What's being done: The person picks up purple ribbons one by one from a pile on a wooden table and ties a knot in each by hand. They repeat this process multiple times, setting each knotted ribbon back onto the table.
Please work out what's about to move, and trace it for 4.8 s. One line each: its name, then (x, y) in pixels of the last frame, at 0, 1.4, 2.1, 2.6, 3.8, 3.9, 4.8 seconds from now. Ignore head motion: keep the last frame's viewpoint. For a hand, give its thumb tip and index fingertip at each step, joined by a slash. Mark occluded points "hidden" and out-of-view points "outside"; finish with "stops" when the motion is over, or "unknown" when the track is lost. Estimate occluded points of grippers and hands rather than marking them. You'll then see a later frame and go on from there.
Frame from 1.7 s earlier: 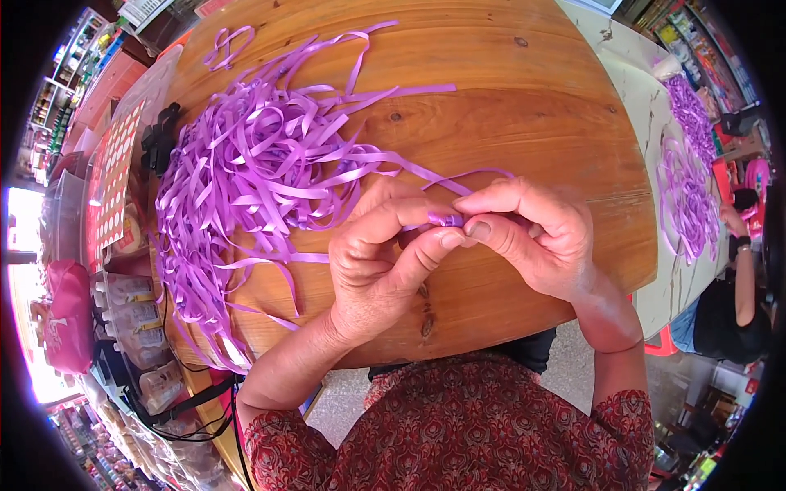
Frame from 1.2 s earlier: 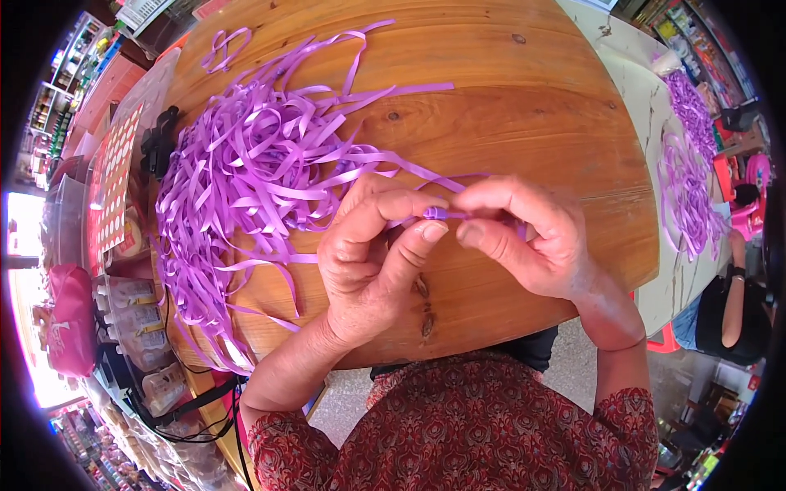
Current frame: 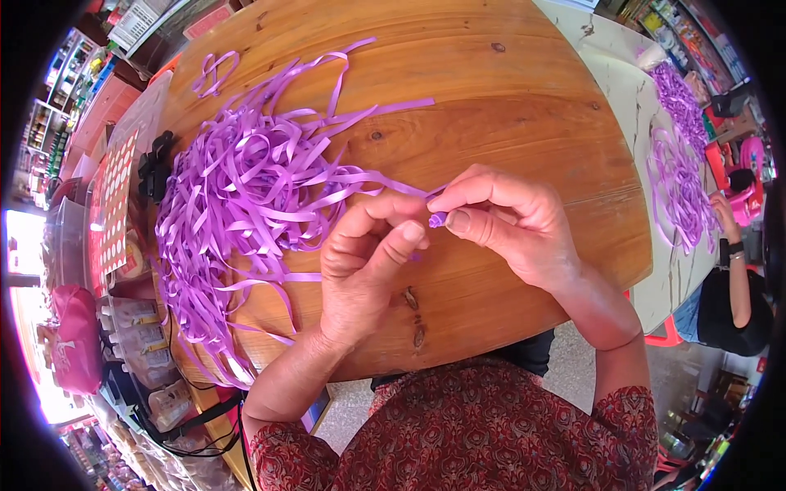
purple satin ribbon: (437, 220) (431, 180) (475, 235) (471, 205) (475, 155) (474, 157) (480, 161)
left hand: (421, 235)/(424, 206) (358, 129)/(359, 113) (330, 137)/(330, 137) (442, 146)/(444, 141) (461, 168)/(466, 151) (464, 172)/(469, 156) (460, 172)/(465, 159)
right hand: (452, 224)/(439, 207) (460, 206)/(456, 188) (607, 154)/(600, 139) (466, 160)/(469, 146) (485, 163)/(479, 135) (485, 165)/(479, 136) (486, 166)/(478, 143)

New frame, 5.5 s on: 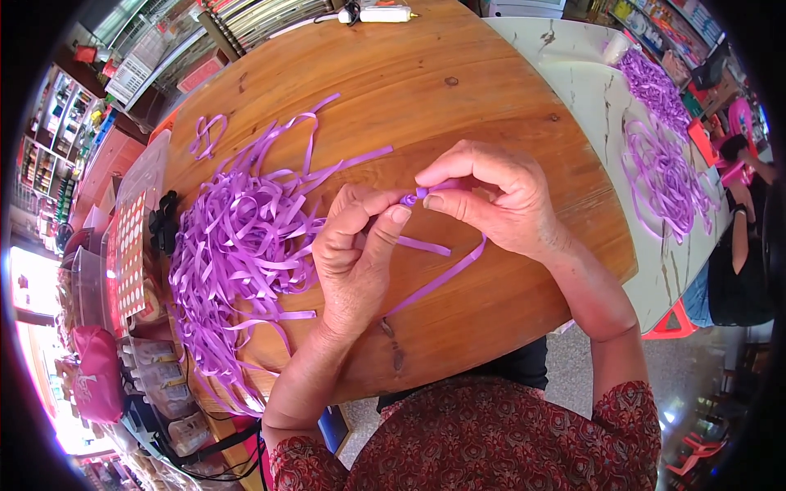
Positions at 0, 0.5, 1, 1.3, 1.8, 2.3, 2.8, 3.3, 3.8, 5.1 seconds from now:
purple satin ribbon: (415, 196) (417, 209) (421, 223) (427, 217) (425, 217) (424, 227) (436, 262) (438, 261) (437, 252) (458, 159)
left hand: (405, 213)/(403, 195) (413, 217)/(410, 204) (421, 230)/(418, 224) (421, 224)/(428, 223) (420, 224)/(427, 214) (433, 240)/(425, 220) (445, 275)/(447, 263) (445, 275)/(427, 256) (427, 264)/(419, 250) (337, 192)/(341, 186)
right hand: (433, 196)/(422, 172) (431, 214)/(420, 196) (437, 230)/(430, 211) (436, 223)/(426, 201) (440, 226)/(429, 199) (439, 235)/(430, 214) (446, 272)/(437, 249) (449, 267)/(443, 246) (442, 259)/(449, 245) (468, 156)/(463, 158)

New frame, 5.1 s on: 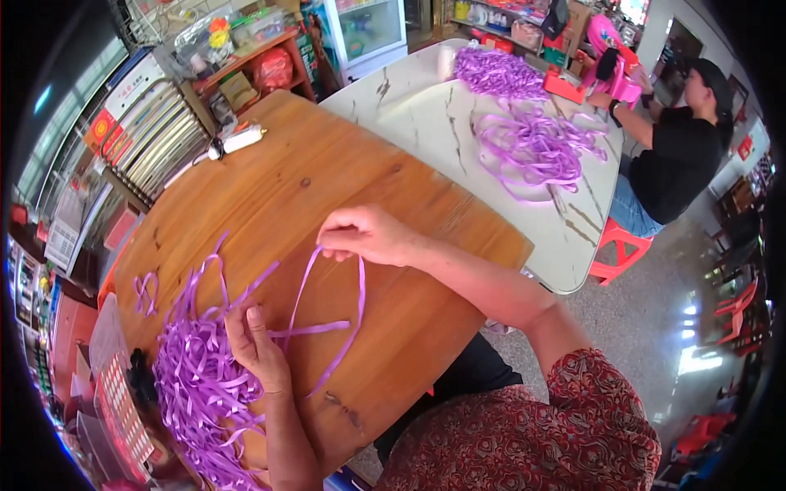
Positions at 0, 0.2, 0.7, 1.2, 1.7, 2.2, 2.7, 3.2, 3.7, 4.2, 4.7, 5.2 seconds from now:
purple satin ribbon: (322, 249) (414, 155) hidden hidden hidden hidden hidden hidden hidden hidden hidden hidden
purple satin ribbon: (313, 329) (313, 329) (313, 329) (313, 329) (313, 329) (313, 329) (313, 329) (313, 329) (313, 329) (313, 329) (287, 289) (319, 247)
left hand: (251, 311)/(253, 305) (245, 309)/(251, 307) (299, 315)/(298, 308) (287, 308)/(301, 306) (256, 310)/(271, 294) (250, 311)/(268, 295) (244, 313)/(267, 311) (250, 315)/(274, 317) (288, 300)/(299, 294) (411, 345)/(391, 345) (413, 347)/(396, 346) (348, 313)/(332, 279)
right hand: (327, 244)/(327, 246) (421, 152)/(415, 154) (388, 220)/(375, 175) (292, 310)/(265, 291) (258, 303)/(249, 302) (261, 298)/(252, 300) (260, 315)/(252, 308) (265, 333)/(249, 312) (272, 289)/(273, 306) (282, 303)/(273, 295) (278, 302)/(278, 297) (361, 219)/(361, 222)

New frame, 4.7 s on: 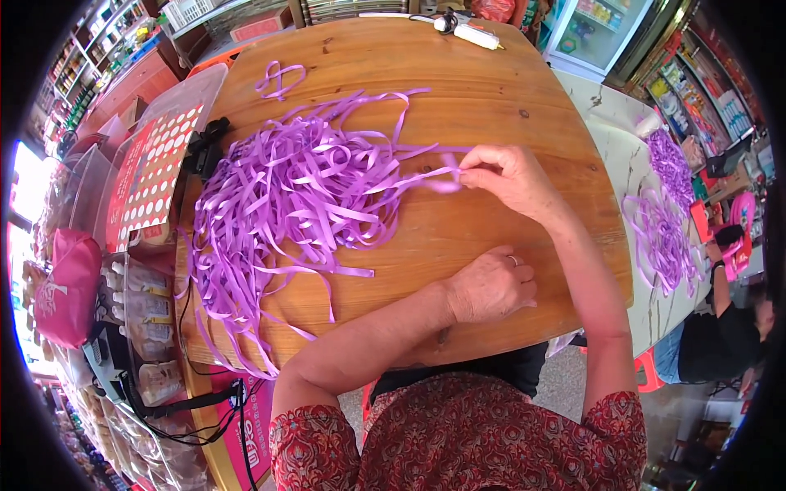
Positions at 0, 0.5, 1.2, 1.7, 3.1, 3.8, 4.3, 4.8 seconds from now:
purple satin ribbon: (424, 178) (490, 170) (487, 192) (452, 213) (444, 226) (539, 240) (547, 212) (512, 210)
left hand: (528, 306)/(516, 296) (522, 239)/(526, 203) (456, 169)/(476, 170) (452, 169)/(425, 169) (569, 274)/(570, 270) (604, 268)/(603, 263) (597, 265)/(604, 253) (567, 249)/(567, 241)
right hand: (462, 182)/(463, 178) (597, 184)/(593, 186) (616, 235)/(612, 230) (610, 232)/(604, 217) (583, 285)/(588, 268) (616, 307)/(616, 301) (608, 266)/(613, 244) (570, 253)/(581, 236)

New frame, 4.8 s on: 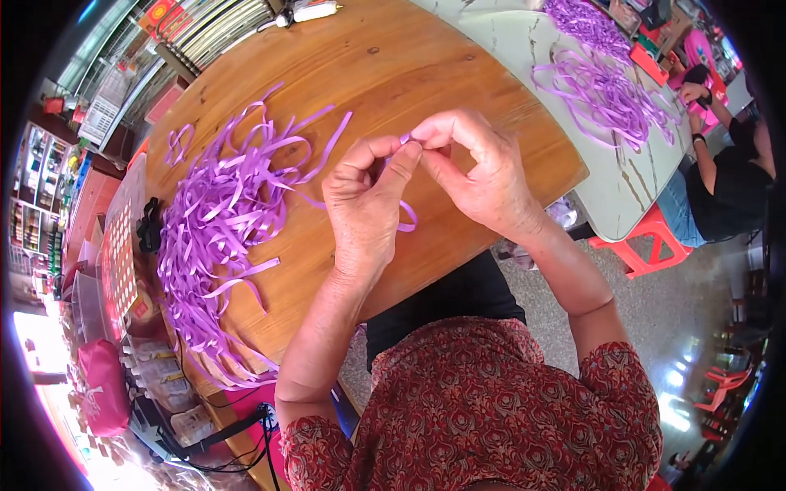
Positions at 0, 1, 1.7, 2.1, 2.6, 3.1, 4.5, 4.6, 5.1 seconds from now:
purple satin ribbon: (404, 142) (395, 166) (375, 159) (363, 156) (361, 160) (365, 165) (376, 213) stops
left hand: (412, 151)/(408, 143) (402, 172)/(402, 168) (374, 165)/(372, 155) (356, 166)/(358, 155) (356, 168)/(362, 158) (376, 167)/(371, 152) (369, 165)/(374, 168) (362, 163)/(369, 168) (368, 169)/(370, 169)
right hand: (427, 152)/(418, 129) (421, 164)/(409, 136) (395, 149)/(389, 156) (383, 153)/(378, 142) (381, 161)/(374, 150) (388, 160)/(387, 150) (408, 163)/(396, 149) (405, 166)/(393, 140) (400, 171)/(396, 158)

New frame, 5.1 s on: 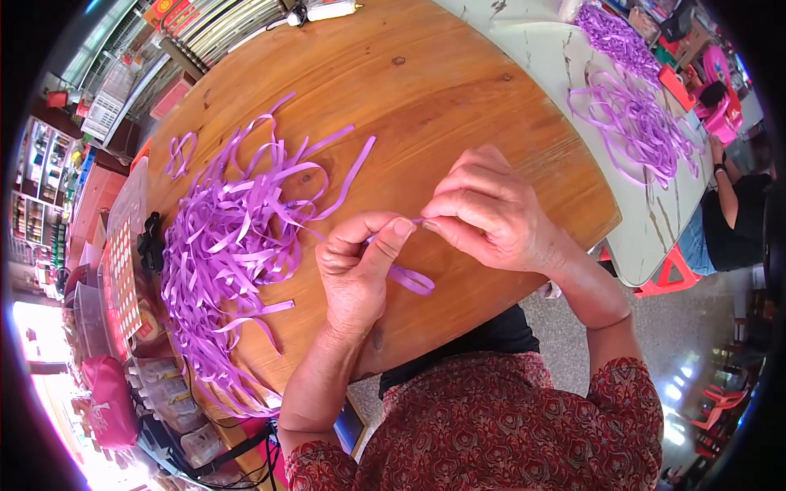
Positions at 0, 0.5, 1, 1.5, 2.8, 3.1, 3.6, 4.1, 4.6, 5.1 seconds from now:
purple satin ribbon: (411, 277) (408, 280) (381, 283) (421, 221) (337, 227) (332, 224) (322, 220) (329, 220) (310, 230) (308, 223)
left hand: (401, 221)/(404, 220) (375, 216)/(387, 221) (269, 230)/(295, 224) (162, 251)/(176, 237) (442, 176)/(445, 164) (431, 190)/(425, 188) (424, 179)/(423, 177) (426, 176)/(427, 176) (401, 182)/(401, 177) (408, 190)/(408, 184)
right hand: (437, 224)/(436, 213) (441, 217)/(438, 192) (402, 309)/(385, 293) (493, 211)/(483, 200) (458, 178)/(457, 167) (466, 175)/(462, 166) (447, 159)/(443, 151) (473, 142)/(465, 136) (434, 187)/(418, 160) (433, 185)/(427, 177)

